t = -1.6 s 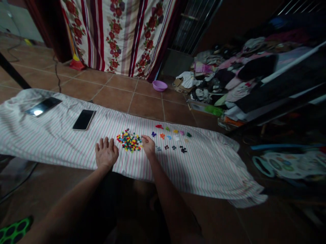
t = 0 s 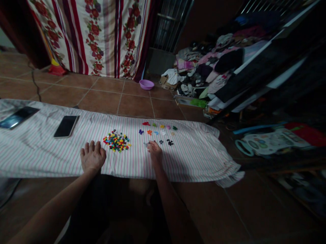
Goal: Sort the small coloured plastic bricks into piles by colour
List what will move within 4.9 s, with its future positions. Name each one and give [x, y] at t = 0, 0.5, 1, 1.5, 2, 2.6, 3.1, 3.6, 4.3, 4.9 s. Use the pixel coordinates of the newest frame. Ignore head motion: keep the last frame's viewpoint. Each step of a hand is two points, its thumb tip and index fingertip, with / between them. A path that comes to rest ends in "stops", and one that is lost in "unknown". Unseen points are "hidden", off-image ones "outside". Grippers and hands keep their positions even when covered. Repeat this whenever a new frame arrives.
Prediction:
small dark grey brick: [148, 144] [161, 145] [164, 144] [163, 144] [162, 143] hidden hidden hidden hidden hidden

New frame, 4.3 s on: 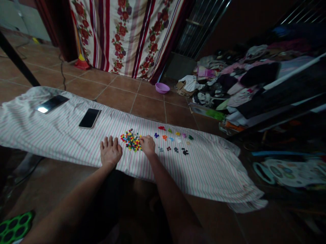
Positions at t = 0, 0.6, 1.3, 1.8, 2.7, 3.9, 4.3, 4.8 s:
small dark grey brick: hidden [137, 138] [142, 140] [146, 142] [162, 150] [176, 152] stops
right hand: [141, 140]/[139, 140] [140, 141]/[138, 140] [143, 142]/[143, 140] [147, 144]/[146, 141] [163, 154]/[161, 150] [178, 155]/[177, 152] [177, 156]/[177, 152] [187, 166]/[188, 161]

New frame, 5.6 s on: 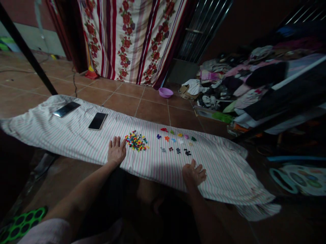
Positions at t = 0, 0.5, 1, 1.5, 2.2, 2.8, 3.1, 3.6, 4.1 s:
small white brick: hidden hidden hidden hidden hidden [130, 138] [139, 136] [165, 137] [176, 141]
left hand: [124, 147]/[125, 139] [125, 146]/[125, 140] [127, 141]/[128, 139] [127, 141]/[128, 139] [127, 142]/[129, 141] [129, 139]/[129, 140] [138, 137]/[138, 138] [166, 139]/[166, 139] [173, 147]/[173, 145]

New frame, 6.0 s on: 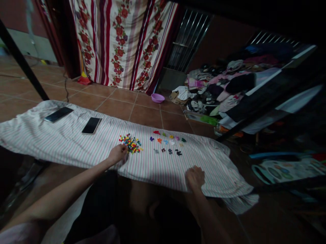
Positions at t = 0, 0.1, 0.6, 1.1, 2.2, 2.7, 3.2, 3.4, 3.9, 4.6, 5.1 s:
small light blue brick: hidden hidden hidden [124, 141] [153, 140] [164, 140] [166, 141] stops
left hand: [126, 151]/[128, 152] [122, 146]/[124, 147] [124, 143]/[124, 143] [123, 143]/[123, 143] [151, 143]/[153, 143] [162, 142]/[164, 143] unknown

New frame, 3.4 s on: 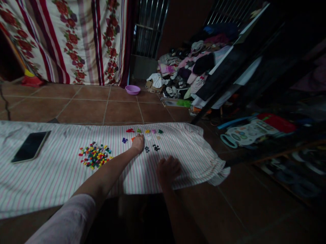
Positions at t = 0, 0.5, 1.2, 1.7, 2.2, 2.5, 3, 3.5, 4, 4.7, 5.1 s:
small light blue brick: hidden hidden hidden hidden hidden hidden hidden hidden [87, 155] [127, 144] [139, 139]
left hand: [145, 141]/[144, 139] [142, 140]/[144, 139] [140, 146]/[142, 145] [97, 168]/[102, 165] [84, 161]/[87, 159] [88, 160]/[90, 157] [88, 159]/[89, 156] [85, 158]/[87, 157] [90, 157]/[91, 155] [126, 147]/[129, 144] [138, 142]/[140, 142]

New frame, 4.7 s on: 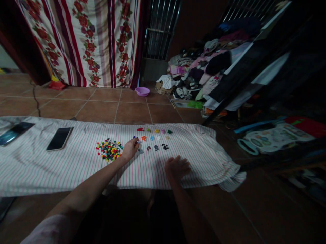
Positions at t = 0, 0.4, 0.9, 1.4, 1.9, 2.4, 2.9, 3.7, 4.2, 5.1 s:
small light blue brick: [138, 142] [149, 138] [152, 137] [152, 139] [152, 139] [152, 139] [152, 139] hidden hidden hidden
left hand: [137, 144]/[139, 142] [148, 140]/[149, 141] [151, 140]/[152, 140] [147, 144]/[151, 142] [139, 151]/[143, 150] [107, 163]/[110, 162] [101, 158]/[104, 156] [105, 154]/[106, 151] [106, 154]/[107, 152] [102, 154]/[103, 153]

